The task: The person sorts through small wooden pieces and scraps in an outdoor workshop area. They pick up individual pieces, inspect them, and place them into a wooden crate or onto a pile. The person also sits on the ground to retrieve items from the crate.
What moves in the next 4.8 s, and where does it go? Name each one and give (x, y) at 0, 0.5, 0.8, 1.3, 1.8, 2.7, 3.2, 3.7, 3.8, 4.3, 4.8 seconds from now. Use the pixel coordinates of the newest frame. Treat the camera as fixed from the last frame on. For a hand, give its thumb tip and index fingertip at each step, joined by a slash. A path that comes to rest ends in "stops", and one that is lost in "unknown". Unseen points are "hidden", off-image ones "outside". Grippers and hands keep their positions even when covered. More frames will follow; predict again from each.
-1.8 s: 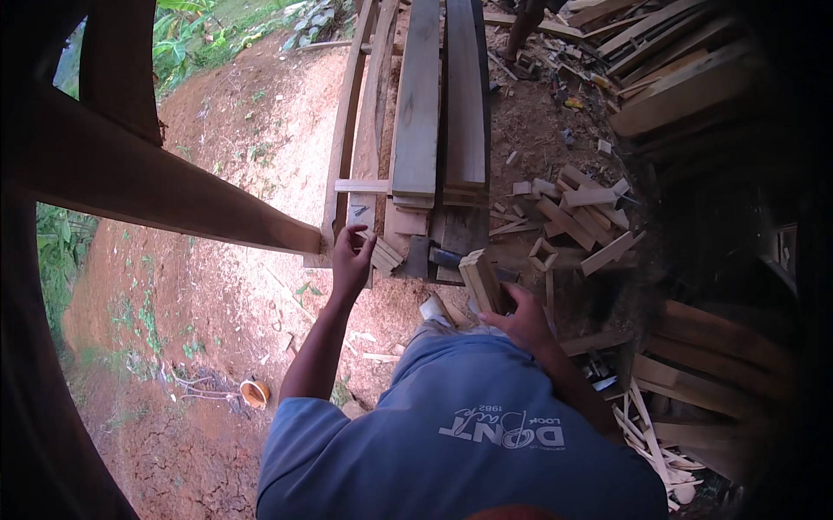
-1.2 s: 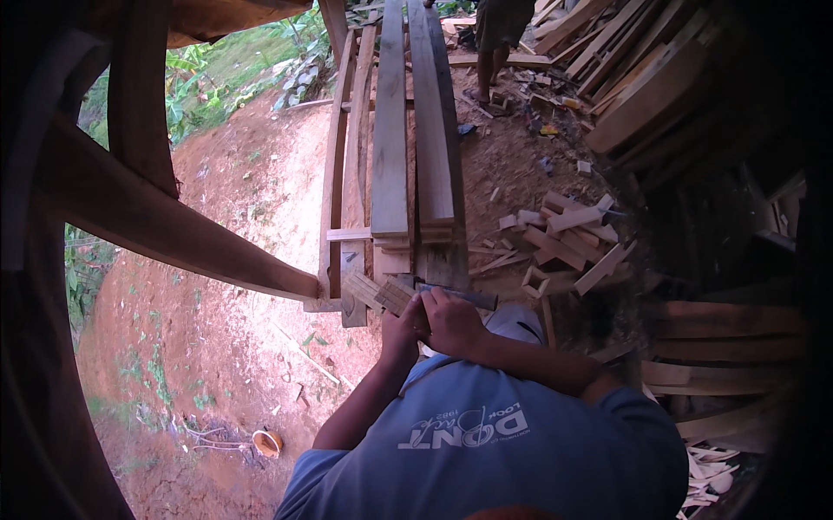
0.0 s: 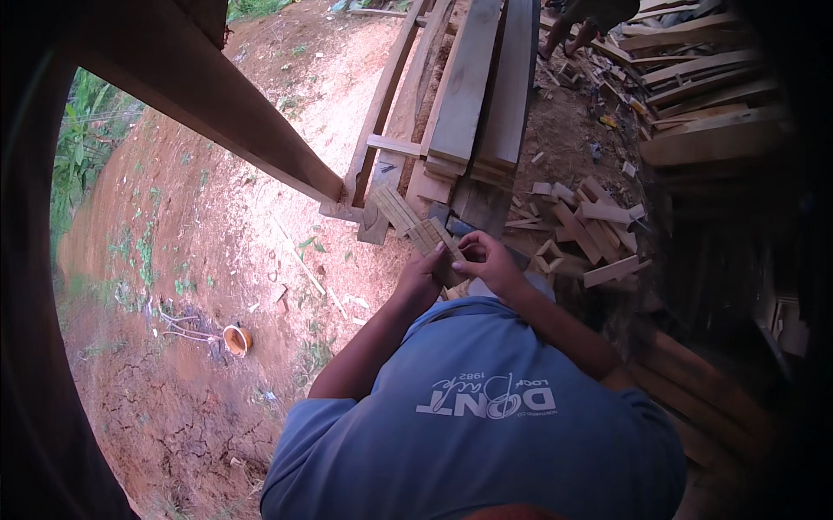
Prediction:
short wooden slat: (448, 244) (460, 240) (472, 224) (511, 119) stops
short wooden slat: (439, 251) (447, 245) (444, 247) (431, 253) (434, 248) (464, 238) (464, 243) (461, 246) (462, 246) (466, 252) (469, 260)
short wooden slat: (429, 255) (438, 249) (437, 250) (424, 255) (427, 250) (436, 231) (435, 235) (434, 239) (434, 239) (444, 250) (448, 258)
left hand: (440, 245)/(451, 239) (446, 241)/(457, 238) (451, 244)/(458, 242) (441, 258)/(440, 257) (442, 252)/(452, 254) (440, 247)/(438, 214) (435, 252)/(439, 221) (435, 252)/(437, 225) (435, 253)/(437, 225) (452, 264)/(448, 233) (452, 270)/(450, 243)
right hand: (455, 264)/(459, 247) (464, 260)/(471, 244) (480, 247)/(489, 233) (506, 135)/(521, 122) (448, 281)/(448, 256) (479, 270)/(471, 229) (478, 274)/(470, 236) (476, 275)/(465, 241) (477, 276)/(466, 241) (483, 275)/(472, 246) (486, 278)/(472, 252)

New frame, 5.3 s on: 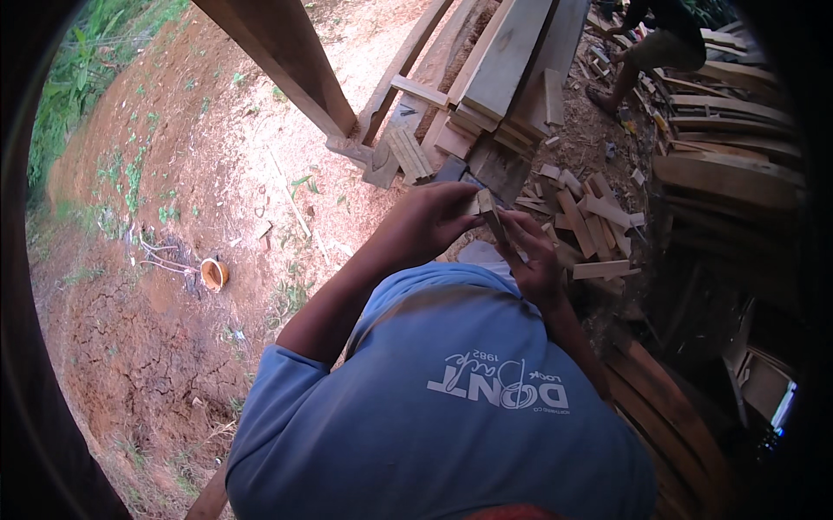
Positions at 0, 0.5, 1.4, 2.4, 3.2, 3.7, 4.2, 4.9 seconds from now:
short wooden slat: (493, 218) (482, 223) (428, 242) (535, 214) (532, 225) (524, 217) (496, 185) (485, 200)
short wooden slat: (472, 208) (456, 207) (395, 226) (509, 197) (497, 208) (491, 201) (487, 205) (480, 211)
hatchet with dark handle: (474, 183) (474, 183) (474, 190) (584, 236) (570, 246) (572, 232) (572, 241) (535, 213)
left hand: (474, 222)/(475, 195) (470, 220)/(467, 202) (413, 221)/(414, 222) (519, 203)/(524, 186) (507, 224)/(521, 203) (502, 216)/(512, 194) (487, 177)/(481, 157) (399, 114)/(394, 113)
right hand: (501, 243)/(498, 210) (493, 257)/(489, 215) (481, 212)/(491, 186) (562, 232)/(561, 245) (541, 242)/(553, 250) (541, 233)/(554, 240) (547, 232)/(558, 240) (503, 212)/(516, 221)

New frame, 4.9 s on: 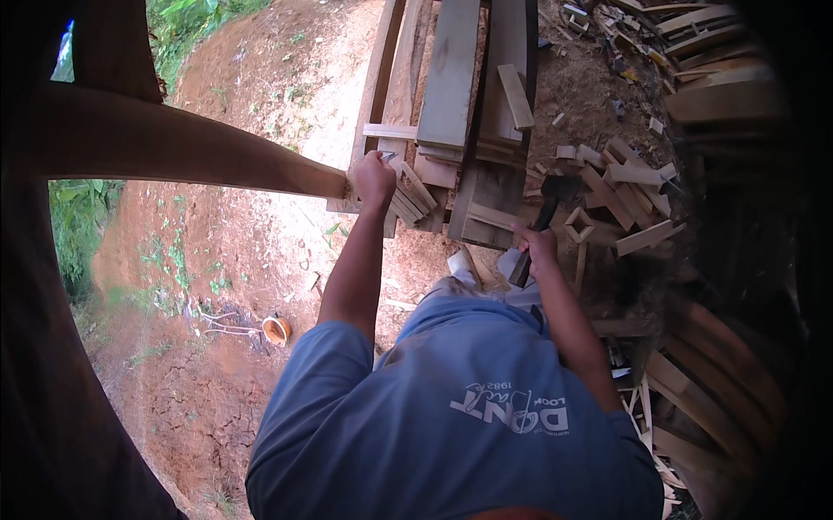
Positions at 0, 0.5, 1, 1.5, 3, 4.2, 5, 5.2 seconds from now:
short wooden slat: (492, 217) (496, 216) (498, 217) (497, 216) (498, 214) (506, 215) (514, 215) (522, 210)
short wooden slat: (484, 234) (484, 234) (484, 234) (484, 234) (484, 234) (474, 217) (489, 214) (492, 213)
hatchet with dark handle: (544, 218) (543, 217) (566, 237) (585, 261) (548, 209) (555, 217) (563, 216) (569, 216)
left hand: (384, 159)/(381, 158) (391, 154)/(389, 153) (389, 153)/(388, 154) (385, 187)/(384, 179) (400, 184)/(400, 185) (479, 244)/(468, 241) (491, 235)/(483, 233) (493, 235)/(484, 233)
right hand: (514, 225)/(529, 229) (515, 227)/(528, 235) (541, 242)/(554, 251) (565, 272)/(572, 284) (521, 219)/(535, 226) (530, 223)/(540, 231) (538, 224)/(549, 225) (544, 220)/(554, 222)

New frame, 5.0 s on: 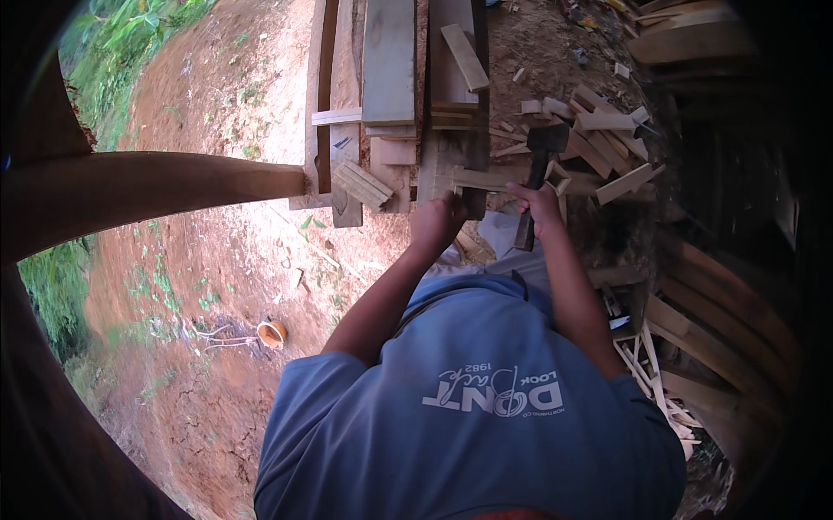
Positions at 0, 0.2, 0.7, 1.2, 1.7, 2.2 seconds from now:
short wooden slat: (483, 181) (492, 174) (491, 172) (494, 165) (496, 164) (493, 172)
right hand: (510, 186)/(522, 186) (517, 182)/(528, 182) (517, 179)/(533, 179) (522, 174)/(527, 175) (530, 174)/(533, 176) (521, 177)/(525, 178)

